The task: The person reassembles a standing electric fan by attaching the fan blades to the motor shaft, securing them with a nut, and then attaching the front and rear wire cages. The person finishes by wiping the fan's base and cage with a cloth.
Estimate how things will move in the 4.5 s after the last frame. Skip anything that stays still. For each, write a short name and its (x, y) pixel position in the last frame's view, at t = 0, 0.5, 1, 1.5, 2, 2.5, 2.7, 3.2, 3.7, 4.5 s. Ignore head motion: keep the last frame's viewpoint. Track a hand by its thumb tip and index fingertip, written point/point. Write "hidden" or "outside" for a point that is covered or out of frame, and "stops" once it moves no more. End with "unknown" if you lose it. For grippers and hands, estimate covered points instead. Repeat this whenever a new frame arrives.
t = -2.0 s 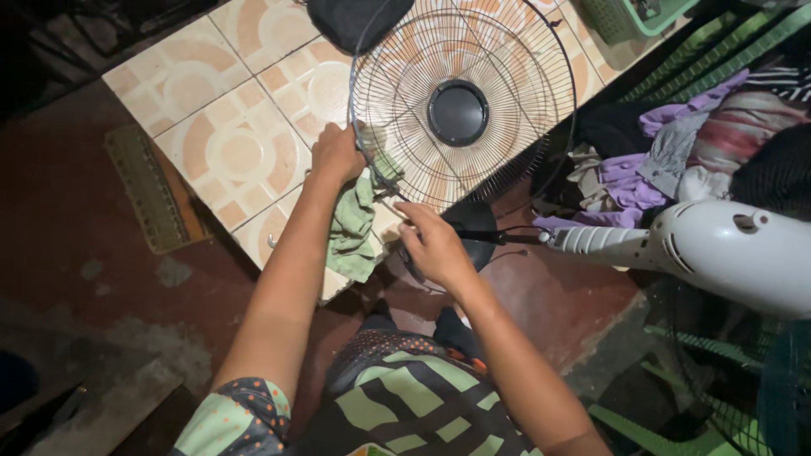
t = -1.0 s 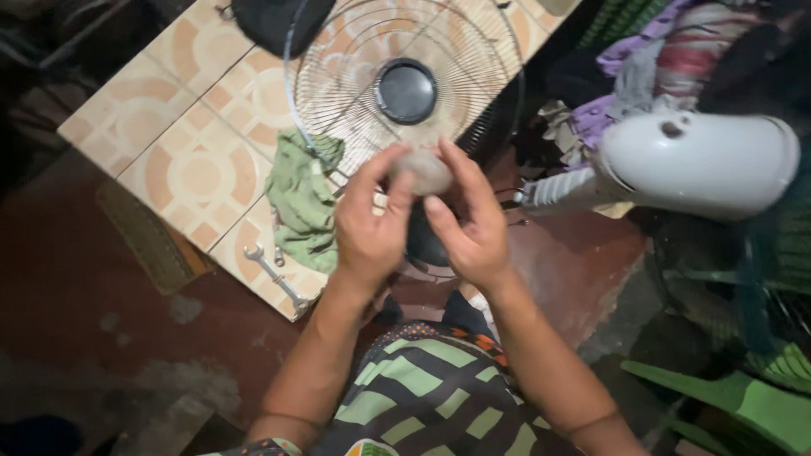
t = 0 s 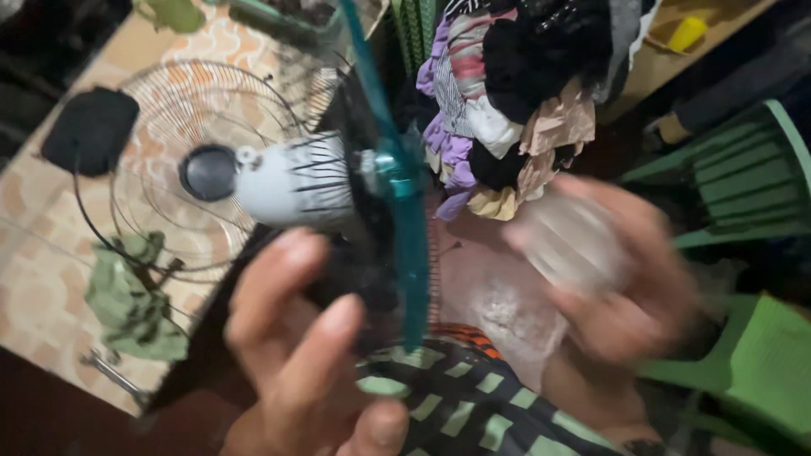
translucent plastic blade nut: (570, 243) (437, 167) (407, 161) (387, 160) (392, 154) (393, 156) stops
standing fan with teal blades: (355, 177) (355, 177) (331, 169) (322, 176) stops
left hand: (397, 400)/(349, 297) (512, 296)/(516, 265) (416, 189)/(361, 159) (380, 181)/(326, 159) (387, 193)/(323, 154) (383, 182)/(324, 155) (381, 179)/(322, 155) (381, 181)/(320, 161) stops
right hand: (548, 280)/(590, 203) (445, 209)/(443, 134) (410, 187)/(410, 140) (404, 175)/(391, 147) (398, 164)/(401, 148) (408, 177)/(399, 157) (410, 174)/(402, 140) (403, 176)/(398, 157) (421, 191)/(408, 187) (413, 179)/(403, 175)

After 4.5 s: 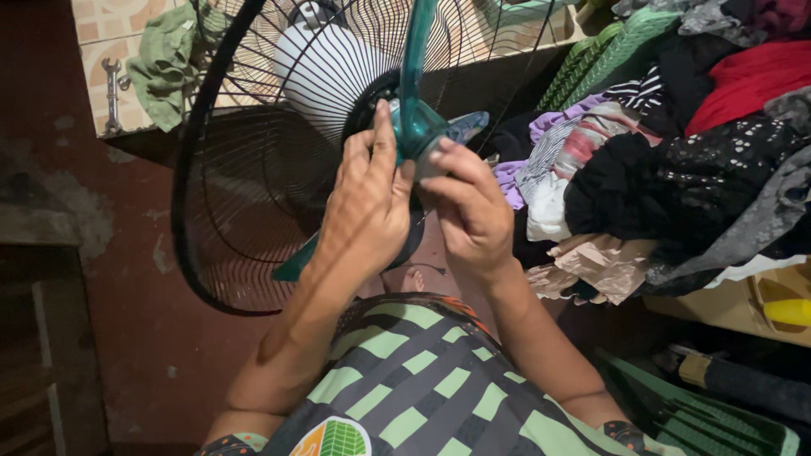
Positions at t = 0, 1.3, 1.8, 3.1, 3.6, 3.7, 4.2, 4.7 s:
right hand: (435, 190)/(428, 179) (447, 168)/(460, 149) (441, 177)/(457, 152) (434, 202)/(440, 174) (449, 178)/(459, 158) (442, 187)/(447, 164) (434, 181)/(463, 159) (435, 171)/(456, 151)

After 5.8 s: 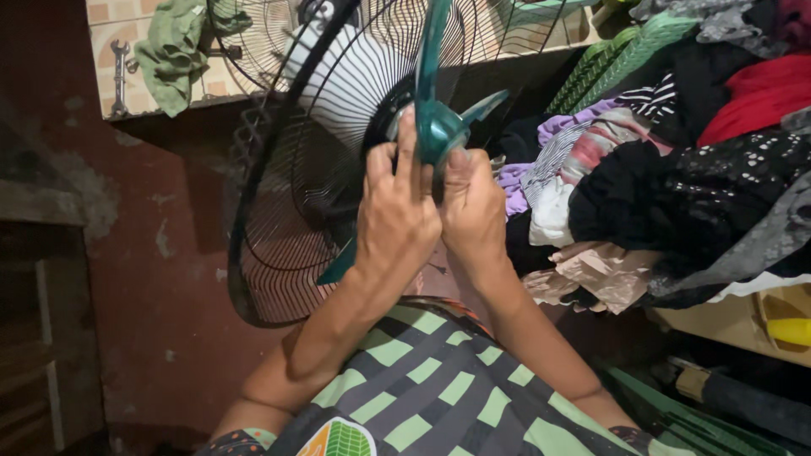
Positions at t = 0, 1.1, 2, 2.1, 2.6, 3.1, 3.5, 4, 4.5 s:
standing fan with teal blades: (395, 111) (391, 104) (401, 104) (402, 99) (404, 102) (408, 113) (387, 152) (432, 123) (432, 123)
left hand: (434, 173)/(403, 110) (453, 143)/(400, 93) (457, 145)/(413, 95) (440, 154)/(414, 88) (457, 151)/(412, 98) (462, 168)/(401, 120) (423, 298)/(377, 240) (48, 375)/outside (145, 186)/(147, 159)
right hand: (456, 157)/(452, 171) (449, 135)/(450, 145) (454, 134)/(463, 139) (460, 132)/(465, 137) (461, 139)/(458, 150) (454, 152)/(463, 155) (465, 236)/(453, 229) (156, 400)/(166, 382) (166, 244)/(168, 250)

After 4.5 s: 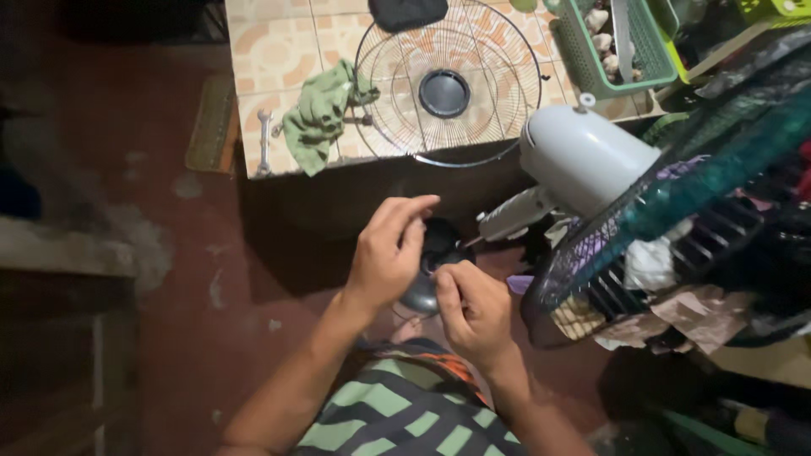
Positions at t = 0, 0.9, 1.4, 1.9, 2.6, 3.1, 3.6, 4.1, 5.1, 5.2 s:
black wire front fan cage: (444, 92) (454, 83) (461, 88) outside outside outside outside (382, 3) (367, 68) (366, 80)
left hand: (412, 221)/(426, 198) (407, 149)/(412, 159) (422, 148)/(426, 143) (432, 105)/(438, 86) (419, 85)/(428, 61) (406, 84)/(421, 59) (384, 101)/(402, 74) (272, 100)/(276, 71) (251, 132)/(212, 70) (246, 133)/(217, 82)
right hand: (440, 273)/(434, 278) (437, 158)/(427, 168) (453, 186)/(441, 196) (515, 166)/(513, 164) (517, 176)/(514, 174) (553, 143)/(589, 126) (481, 129)/(489, 109) (454, 149)/(449, 137) (500, 184)/(507, 165) (486, 199)/(507, 172)

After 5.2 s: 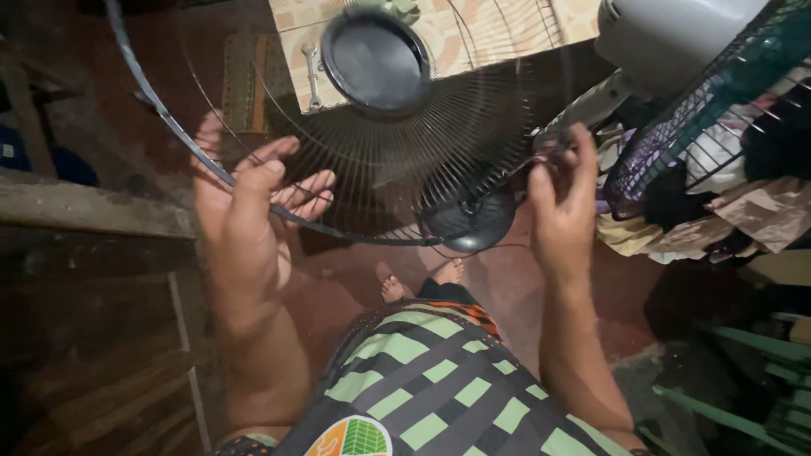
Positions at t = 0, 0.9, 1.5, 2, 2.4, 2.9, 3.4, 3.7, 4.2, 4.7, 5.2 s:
black wire front fan cage: (375, 70) (389, 287) (553, 339) (801, 320) outside outside outside outside outside outside outside
left hand: (262, 166)/(218, 115) (170, 252)/(204, 265) (532, 335)/(520, 309) (770, 337)/(764, 304) outside outside outside outside/(805, 79) outside outside (805, 242)/(763, 240)
right hand: (536, 171)/(554, 133) (594, 330)/(584, 289) (701, 333)/(671, 310) outside outside outside outside outside outside outside outside

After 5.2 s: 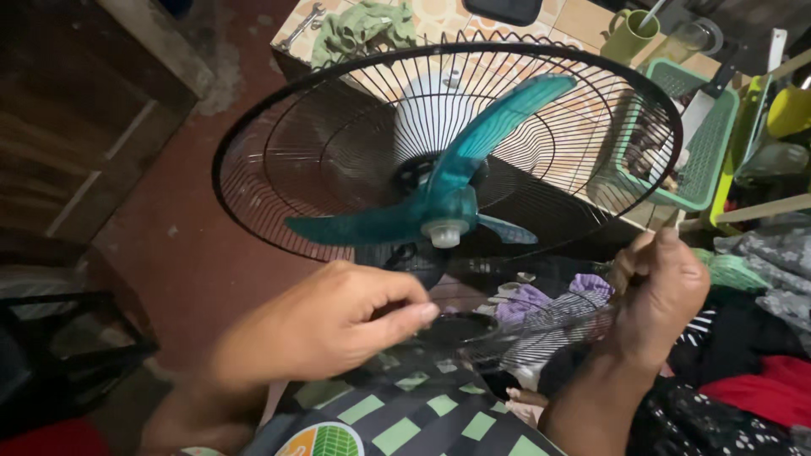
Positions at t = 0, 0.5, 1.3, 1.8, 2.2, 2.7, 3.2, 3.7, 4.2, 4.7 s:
black wire front fan cage: (507, 317) (503, 298) (509, 230) (494, 228) (492, 224) (493, 228) (481, 224) (464, 214) (457, 205) (466, 212)
left hand: (415, 316)/(414, 310) (345, 320)/(352, 256) (473, 167)/(399, 33) (522, 163)/(446, 45) (537, 167)/(457, 60) (537, 179)/(462, 71) (478, 197)/(438, 92) (277, 242)/(249, 178) (235, 225)/(223, 187) (247, 241)/(234, 185)
right hand: (684, 236)/(653, 274) (773, 247)/(722, 253) (721, 250)/(718, 184) (715, 244)/(704, 179) (719, 239)/(696, 172) (709, 232)/(683, 166) (708, 196)/(673, 185) (697, 194)/(662, 183) (696, 185)/(686, 183) (715, 164)/(706, 170)

